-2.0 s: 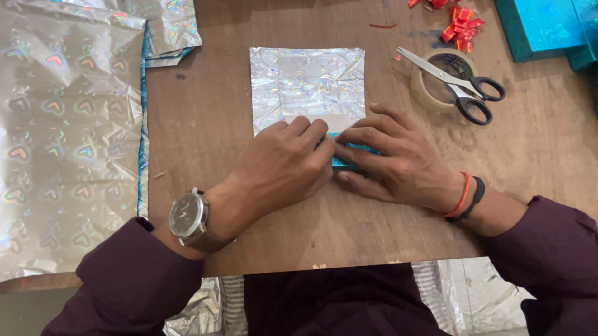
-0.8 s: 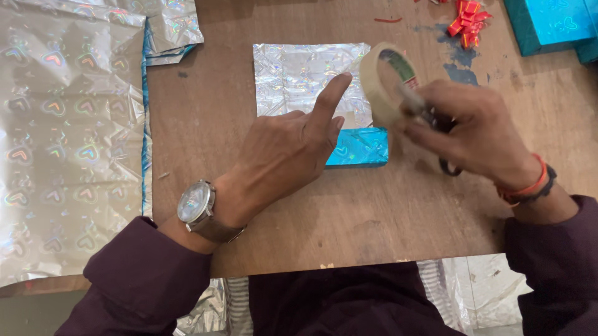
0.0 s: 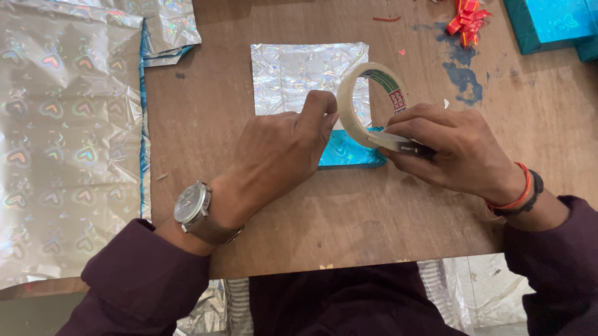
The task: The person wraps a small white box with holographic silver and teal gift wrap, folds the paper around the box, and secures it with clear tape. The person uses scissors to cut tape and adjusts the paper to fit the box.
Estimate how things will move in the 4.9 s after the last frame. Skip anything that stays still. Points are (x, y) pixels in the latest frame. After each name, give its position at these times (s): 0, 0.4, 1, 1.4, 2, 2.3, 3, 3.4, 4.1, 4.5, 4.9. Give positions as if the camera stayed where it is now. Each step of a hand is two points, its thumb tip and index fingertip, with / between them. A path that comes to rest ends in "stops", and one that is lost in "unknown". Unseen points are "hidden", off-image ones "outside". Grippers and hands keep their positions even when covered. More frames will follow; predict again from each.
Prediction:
roll of clear tape: (372, 105) (386, 139) (376, 144) (374, 145) (372, 145) (373, 146) (376, 145) (374, 142) (374, 141) (435, 85) (436, 77)
black-handled scissors: (411, 147) (418, 183) (463, 152) (461, 152) (459, 134) (449, 172) (396, 180) (396, 174) (402, 172) (458, 93) (463, 78)
left hand: (335, 119)/(324, 107) (333, 119)/(323, 110) (339, 126)/(328, 115) (339, 126)/(328, 115) (332, 123)/(328, 112) (324, 125)/(330, 113) (328, 129)/(342, 107) (329, 129)/(339, 106) (337, 125)/(332, 113) (341, 126)/(330, 117) (341, 126)/(329, 117)
right hand: (390, 157)/(391, 132) (402, 193)/(401, 168) (446, 131)/(430, 132) (448, 137)/(430, 147) (464, 163)/(444, 127) (499, 164)/(416, 170) (452, 156)/(362, 185) (453, 154)/(363, 176) (379, 185)/(388, 166) (436, 116)/(450, 97) (450, 109)/(466, 54)

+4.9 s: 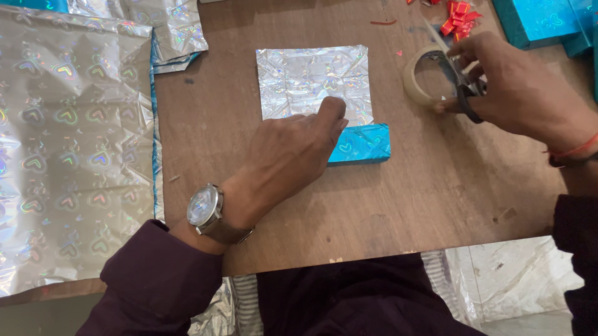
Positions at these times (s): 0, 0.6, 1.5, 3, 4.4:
black-handled scissors: (458, 77) (446, 90) stops
left hand: (343, 124)/(331, 116) (336, 141)/(340, 119) (325, 142)/(335, 121) (309, 134)/(309, 116) (309, 136)/(310, 119)
right hand: (446, 108)/(460, 54) (381, 109)/(373, 131) (409, 62)/(398, 47) (328, 135)/(330, 131) (323, 148)/(317, 87)

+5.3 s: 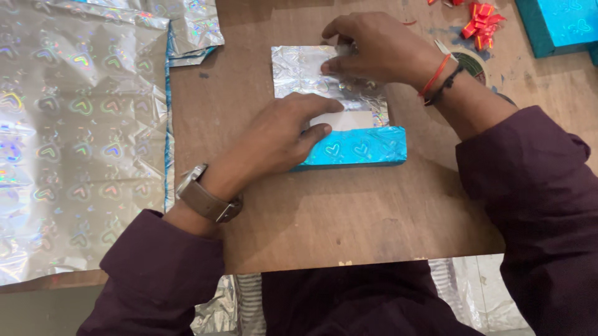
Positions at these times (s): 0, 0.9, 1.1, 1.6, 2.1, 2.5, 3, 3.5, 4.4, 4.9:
small silver and teal wrapping sheet: (335, 109) (337, 102) (341, 95) (343, 98) (340, 97) (334, 94) (336, 97) (339, 99) (343, 100) (341, 94)
small white box: (342, 120) (351, 105) (349, 94) hidden hidden hidden hidden hidden hidden hidden
left hand: (331, 130)/(341, 105) (327, 123)/(332, 119) (339, 147)/(325, 121) (335, 134)/(325, 106) (325, 121)/(303, 109) (285, 80)/(294, 66) (332, 137)/(334, 63) (284, 82)/(293, 66) (271, 73)/(280, 60) (336, 119)/(335, 108)
right hand: (327, 67)/(331, 38) (342, 69)/(350, 58) (350, 77)/(357, 66) (349, 92)/(361, 81) (350, 108)/(357, 102) (349, 115)/(355, 107) (347, 116)/(355, 106) (349, 115)/(357, 106) (350, 115)/(354, 104) (356, 116)/(355, 107)

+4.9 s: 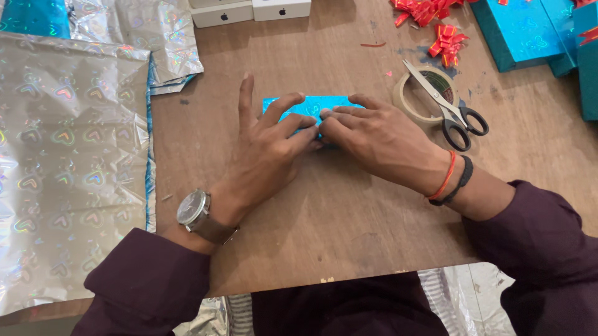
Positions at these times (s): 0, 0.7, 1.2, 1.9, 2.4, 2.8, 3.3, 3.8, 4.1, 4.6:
small silver and teal wrapping sheet: (320, 119) (325, 121) (318, 115) (329, 132) (327, 138) (325, 139) (321, 138) (326, 136) (324, 131) (323, 123)
left hand: (316, 141)/(315, 131) (317, 144)/(313, 133) (312, 143)/(310, 132) (317, 149)/(313, 143) (318, 130)/(315, 125) (314, 133)/(312, 126) (302, 160)/(302, 132) (332, 165)/(326, 104) (319, 145)/(320, 106) (320, 139)/(318, 101)
right hand: (335, 138)/(334, 130) (386, 119)/(371, 108) (345, 142)/(334, 123) (355, 146)/(344, 134) (344, 128)/(338, 120) (351, 126)/(341, 120) (346, 154)/(335, 123) (345, 151)/(334, 122) (373, 121)/(364, 98) (379, 107)/(375, 96)

